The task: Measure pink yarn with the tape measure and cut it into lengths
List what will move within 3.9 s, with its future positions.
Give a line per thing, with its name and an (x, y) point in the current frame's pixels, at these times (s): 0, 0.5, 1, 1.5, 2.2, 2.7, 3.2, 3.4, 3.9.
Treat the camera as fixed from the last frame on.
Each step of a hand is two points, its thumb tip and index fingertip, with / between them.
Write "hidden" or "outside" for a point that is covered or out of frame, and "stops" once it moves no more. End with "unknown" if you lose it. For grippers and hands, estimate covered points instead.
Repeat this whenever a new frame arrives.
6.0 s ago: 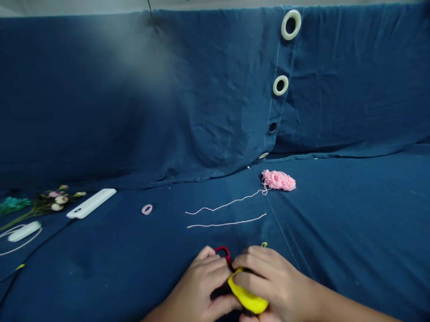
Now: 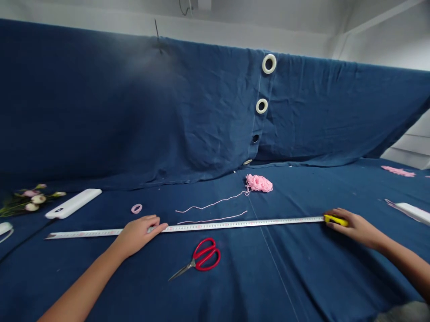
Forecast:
yellow tape measure: (336, 221) (333, 220) (316, 219) (314, 220) (315, 223) (326, 219) (326, 215) (329, 216) (323, 215)
left hand: (165, 224)/(156, 234) (163, 225)/(164, 227) (164, 225)/(164, 228) (162, 225)/(163, 226) (170, 231)/(165, 230) (172, 224)/(173, 218) (178, 209)/(177, 213) (175, 206)/(174, 209) (165, 206)/(164, 209)
right hand: (327, 224)/(324, 219) (329, 215)/(327, 215) (313, 219)/(308, 222) (313, 218)/(308, 223) (313, 220)/(313, 224) (314, 207)/(315, 207) (319, 218)/(320, 207) (319, 217)/(316, 213) (317, 205)/(315, 205)

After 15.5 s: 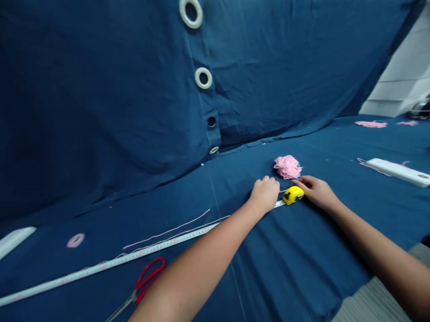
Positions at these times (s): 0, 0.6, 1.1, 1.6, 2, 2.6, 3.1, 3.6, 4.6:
red-handled scissors: (142, 286) (133, 302) (151, 307) (129, 319) (140, 295) (141, 295) (141, 296) (139, 299) (136, 300)
pink yarn bundle: (288, 166) (205, 216) (159, 243) stops
left hand: (278, 188)/(276, 191) (124, 224)/(128, 231) (102, 262)/(121, 258) (88, 266)/(98, 269) (90, 265)/(97, 269) (101, 266)/(109, 273) (102, 265)/(111, 273) (100, 265)/(108, 272) (110, 268)/(116, 275)
right hand: (295, 181)/(300, 186) outside/(134, 297) outside/(150, 312) outside (115, 299)/(124, 318) (109, 310)/(129, 316) stops

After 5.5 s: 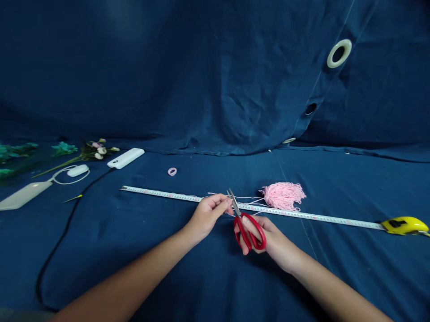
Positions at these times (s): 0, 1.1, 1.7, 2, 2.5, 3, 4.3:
red-handled scissors: (245, 224) (262, 214) (260, 254) (255, 254) stops
pink yarn bundle: (283, 195) (283, 195) (283, 195) (283, 195) (284, 186) (277, 202) (286, 199)
long pink yarn strand: (230, 212) (243, 218) (232, 198) (231, 199) (232, 199) (242, 203) hidden
left hand: (232, 200)/(232, 210) (243, 215)/(243, 224) (218, 185)/(220, 191) (219, 189)/(220, 194) (217, 187)/(219, 193) (257, 203)/(256, 193) (279, 193)/(272, 188)
right hand: (241, 217)/(236, 233) (261, 211)/(251, 222) (270, 266)/(262, 258) (268, 266)/(260, 248) (280, 187)/(277, 184) (282, 184)/(266, 182) (291, 180)/(275, 180)

